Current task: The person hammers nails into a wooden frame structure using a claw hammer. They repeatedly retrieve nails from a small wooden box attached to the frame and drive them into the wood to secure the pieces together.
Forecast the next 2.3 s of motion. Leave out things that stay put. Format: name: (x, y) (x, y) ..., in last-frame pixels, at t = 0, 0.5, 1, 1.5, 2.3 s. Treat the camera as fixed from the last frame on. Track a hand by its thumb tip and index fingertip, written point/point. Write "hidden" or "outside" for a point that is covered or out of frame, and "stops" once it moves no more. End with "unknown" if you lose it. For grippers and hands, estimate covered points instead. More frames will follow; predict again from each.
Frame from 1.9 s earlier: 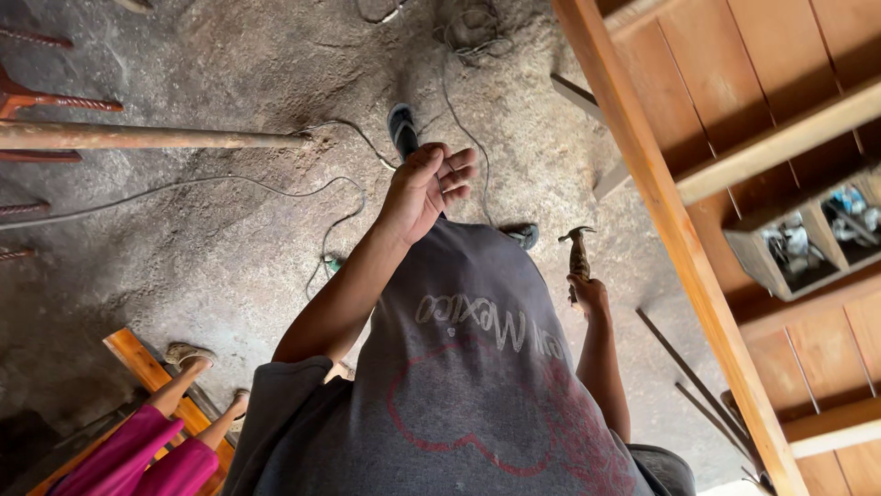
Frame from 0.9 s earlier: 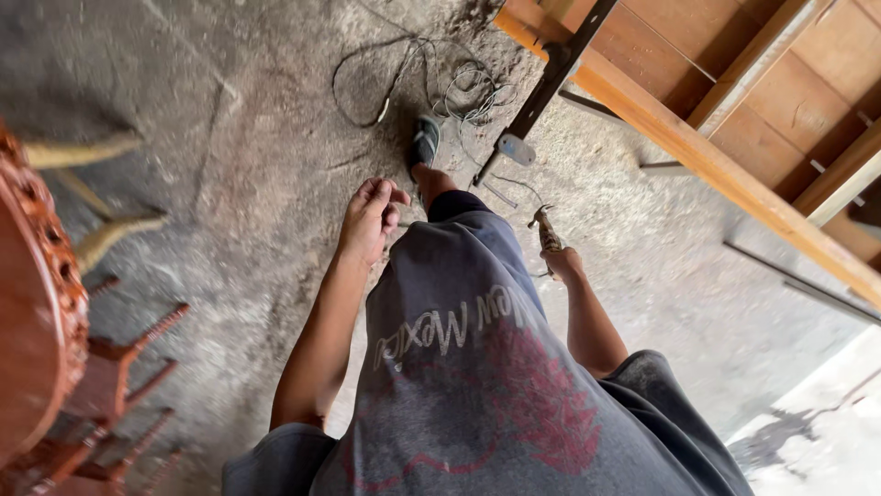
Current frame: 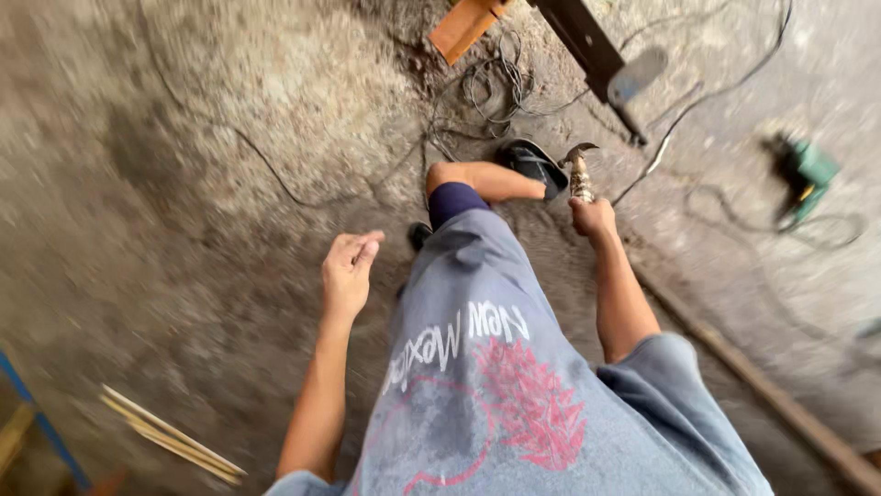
claw hammer with wrapped wooden handle: (581, 183) (512, 207) (503, 221) (478, 200) (444, 221)
left hand: (372, 242)/(374, 236) (359, 146)/(357, 143) (473, 6)/(480, 1) (517, 43)/(516, 36) outside
right hand: (569, 200)/(576, 215) (498, 227)/(499, 231) (486, 232)/(483, 235) (455, 208)/(451, 214) (419, 228)/(418, 232)

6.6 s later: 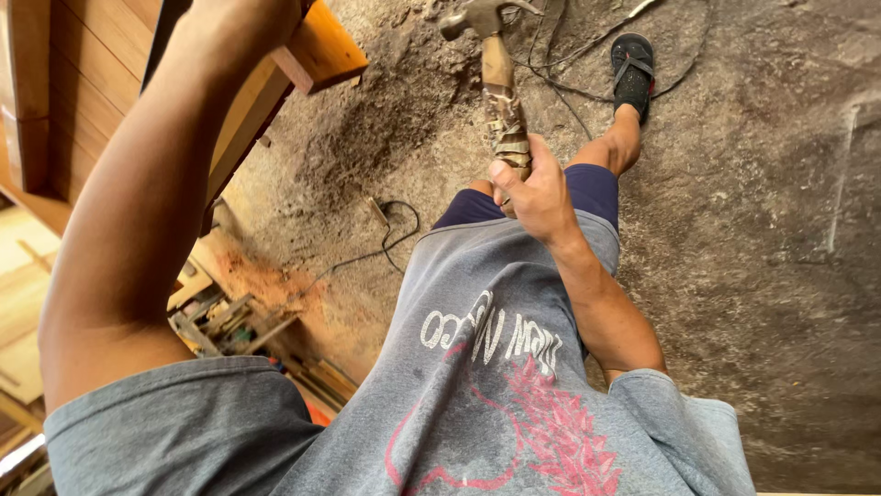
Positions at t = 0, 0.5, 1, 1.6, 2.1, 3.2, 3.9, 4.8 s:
claw hammer with wrapped wooden handle: (504, 107) (447, 28) (436, 30) (440, 28) (447, 30) (405, 46) (536, 59) (507, 53)
right hand: (493, 163)/(502, 155) (454, 95)/(455, 85) (440, 84)/(446, 78) (441, 83)/(446, 75) (448, 83)/(451, 75) (408, 99)/(421, 87) (537, 109)/(545, 110) (503, 102)/(513, 103)

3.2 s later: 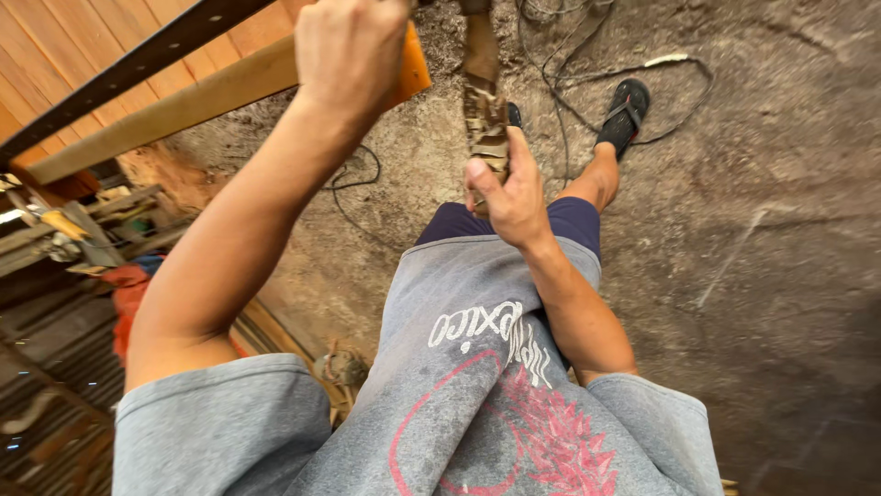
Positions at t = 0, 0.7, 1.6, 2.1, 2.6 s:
claw hammer with wrapped wooden handle: (483, 103) (587, 147) (564, 129) (556, 122) (535, 120)
left hand: (382, 6)/outside (480, 197)/(477, 194) (334, 114)/(340, 98) (403, 8)/(407, 13) (390, 11)/(400, 11)
right hand: (472, 163)/(480, 141) (571, 191)/(575, 191) (545, 174)/(549, 172) (540, 183)/(541, 164) (528, 190)/(521, 164)

